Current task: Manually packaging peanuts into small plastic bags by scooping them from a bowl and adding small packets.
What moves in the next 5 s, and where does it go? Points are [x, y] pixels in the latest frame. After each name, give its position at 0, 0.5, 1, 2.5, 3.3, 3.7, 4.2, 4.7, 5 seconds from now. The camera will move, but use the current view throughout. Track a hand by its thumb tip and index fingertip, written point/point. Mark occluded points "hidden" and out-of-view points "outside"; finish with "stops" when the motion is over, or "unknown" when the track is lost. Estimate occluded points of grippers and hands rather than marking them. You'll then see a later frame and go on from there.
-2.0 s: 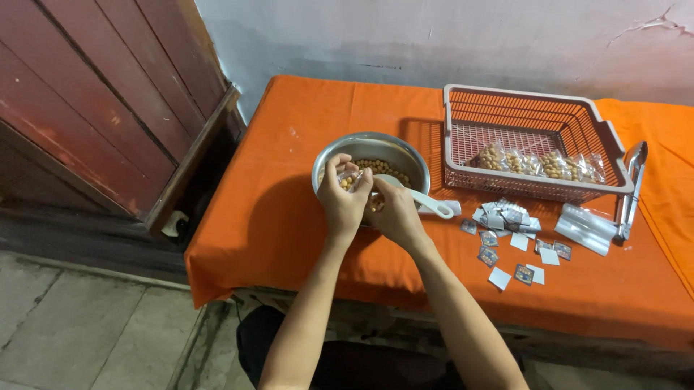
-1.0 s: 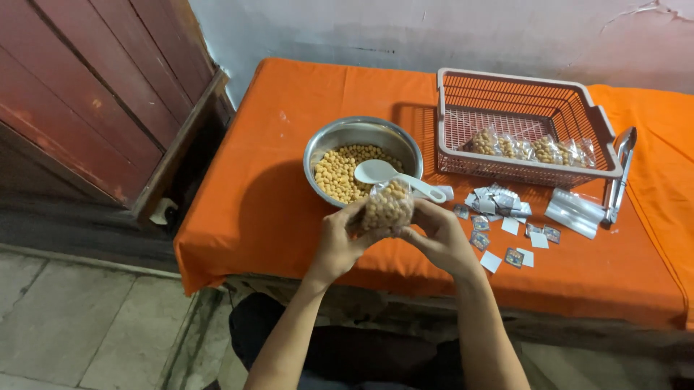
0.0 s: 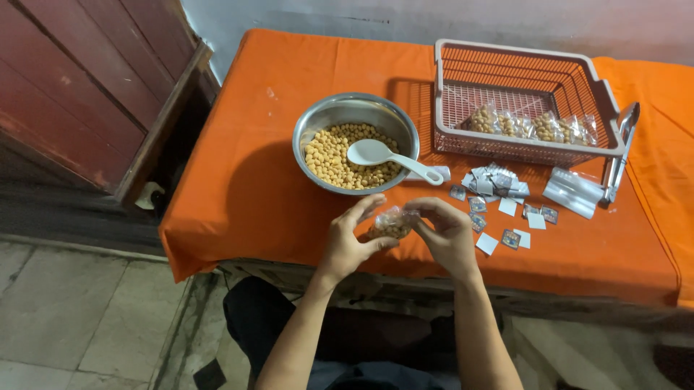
clear plastic bag of peanuts: [391, 225] [391, 224] [392, 225] [383, 174] [377, 168] [397, 194] [417, 229] [410, 243] [412, 244]
left hand: [401, 243]/[383, 193] [397, 234]/[388, 211] [404, 243]/[395, 216] [383, 181]/[377, 175] [368, 179]/[364, 153] [393, 200]/[387, 174] [415, 215]/[414, 193] [433, 221]/[438, 191] [444, 211]/[422, 147]
right hand: [405, 217]/[403, 204] [395, 225]/[398, 201] [406, 206]/[406, 194] [382, 153]/[389, 172] [379, 158]/[382, 151] [393, 195]/[393, 190] [397, 233]/[396, 218] [396, 247]/[387, 241] [391, 253]/[385, 244]

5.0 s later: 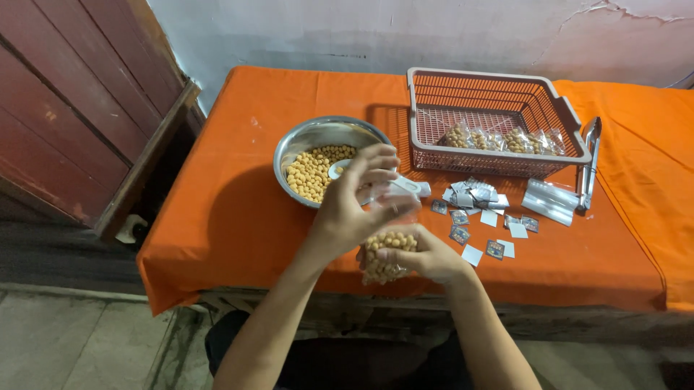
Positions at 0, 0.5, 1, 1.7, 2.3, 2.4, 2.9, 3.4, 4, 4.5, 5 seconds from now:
clear plastic bag of peanuts: [389, 247] [389, 238] [389, 238] [389, 261] [393, 280] [392, 279] [387, 285] [392, 284] [387, 293] [389, 290] [392, 254]
left hand: [415, 208]/[391, 151] [416, 173]/[418, 186] [418, 167]/[418, 178] [429, 195]/[429, 205] [403, 235]/[408, 230] [393, 221]/[399, 217] [404, 226]/[402, 215] [391, 238]/[388, 213] [407, 248]/[404, 234] [402, 246]/[398, 236] [421, 230]/[420, 212]
right hand: [370, 259]/[363, 251] [364, 275]/[355, 252] [364, 276]/[356, 252] [372, 300]/[358, 267] [377, 312]/[369, 300] [376, 310]/[367, 300] [377, 317]/[359, 295] [382, 314]/[362, 290] [377, 316]/[357, 295] [379, 321]/[371, 309] [374, 274]/[372, 255]

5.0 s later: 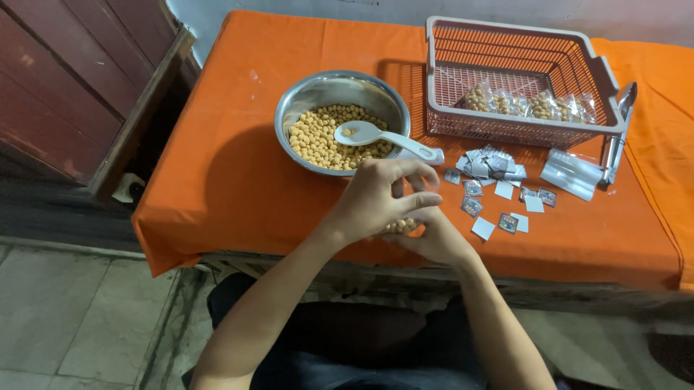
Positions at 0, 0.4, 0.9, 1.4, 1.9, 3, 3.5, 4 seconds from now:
clear plastic bag of peanuts: [402, 224] [401, 215] [392, 214] [398, 222] [399, 236] [407, 232] [411, 212] [401, 201]
left hand: [438, 201]/[437, 181] [433, 190]/[430, 171] [409, 252]/[381, 187] [415, 246]/[403, 216] [409, 267]/[400, 230] [398, 257]/[389, 219] [410, 234]/[395, 213] [402, 210]/[379, 191]
right hand: [382, 244]/[380, 225] [392, 228]/[392, 217] [394, 212]/[392, 217] [431, 217]/[447, 165] [402, 274]/[404, 206] [408, 246]/[411, 218] [403, 228]/[406, 204] [409, 211]/[423, 177]

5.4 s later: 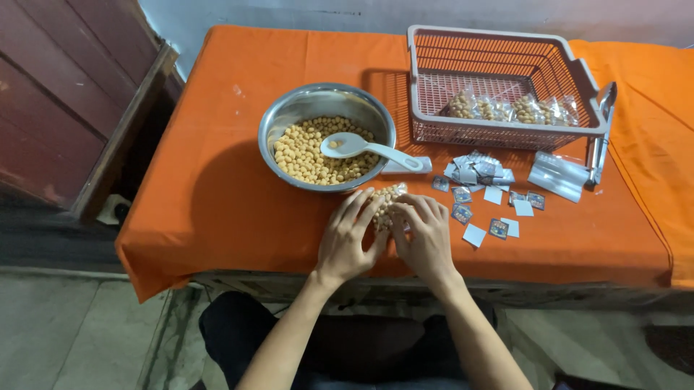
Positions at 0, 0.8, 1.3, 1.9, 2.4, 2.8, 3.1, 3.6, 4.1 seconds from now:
small square printed label: [499, 229] [499, 229] [503, 228] [480, 245] [510, 226] stops
right hand: [394, 216]/[390, 209] [510, 241]/[519, 231] [494, 231]/[515, 220] [473, 245]/[474, 237] [503, 229]/[516, 219] [516, 204]/[526, 192] [516, 203]/[523, 190] [528, 212]/[521, 184] [527, 209]/[534, 189]

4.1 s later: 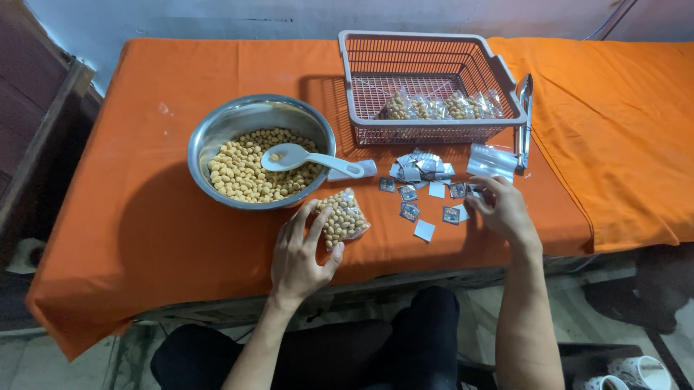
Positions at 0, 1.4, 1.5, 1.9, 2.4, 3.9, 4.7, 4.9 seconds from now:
small square printed sticker: [474, 192] hidden hidden [400, 225] [363, 262] [433, 260] [420, 263] [409, 262]
white square sticker backing: hidden hidden hidden hidden hidden [376, 257] [425, 229] [425, 229]
left hand: [342, 245]/[331, 209] [342, 244]/[331, 208] [342, 245]/[331, 208] [372, 259]/[367, 241] [359, 278]/[363, 274] [366, 257]/[368, 265] [418, 282]/[419, 267] [406, 282]/[408, 265]
right hand: [467, 198]/[470, 179] [454, 190]/[454, 191] [455, 190]/[454, 190] [404, 233]/[398, 227] [371, 276]/[367, 273] [445, 263]/[436, 260] [429, 272]/[423, 266] [412, 279]/[404, 272]

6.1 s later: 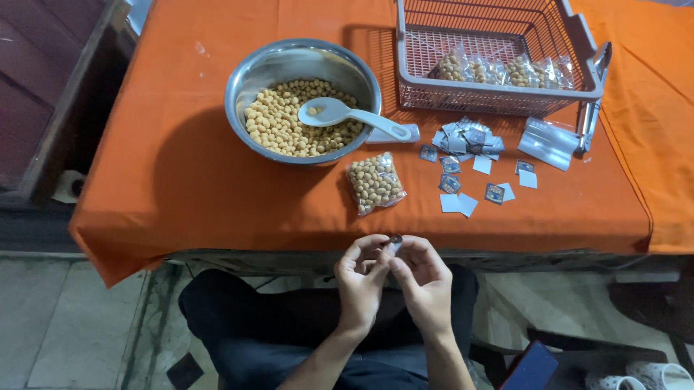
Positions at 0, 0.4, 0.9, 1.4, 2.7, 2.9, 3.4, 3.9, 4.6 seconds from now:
clear plastic bag of peanuts: [375, 182] [375, 182] [375, 182] [373, 180] [370, 180] [371, 178] [375, 184] [382, 192] [438, 50]
small square printed sticker: [395, 243] [396, 243] [394, 203] [372, 181] [370, 185] [371, 183] [374, 186] [383, 195] hidden
left hand: [395, 247]/[388, 242] [388, 250]/[387, 247] [384, 232]/[381, 221] [369, 185]/[362, 178] [369, 185]/[367, 176] [369, 188]/[366, 176] [370, 208]/[353, 156] [375, 215]/[362, 163] [360, 206]/[351, 173]
right hand: [394, 259]/[398, 244] [398, 249]/[395, 244] [402, 203]/[395, 196] [380, 179]/[369, 165] [381, 181]/[372, 177] [381, 184]/[374, 175] [379, 179]/[361, 141] [383, 197]/[367, 143] [430, 50]/[451, 16]

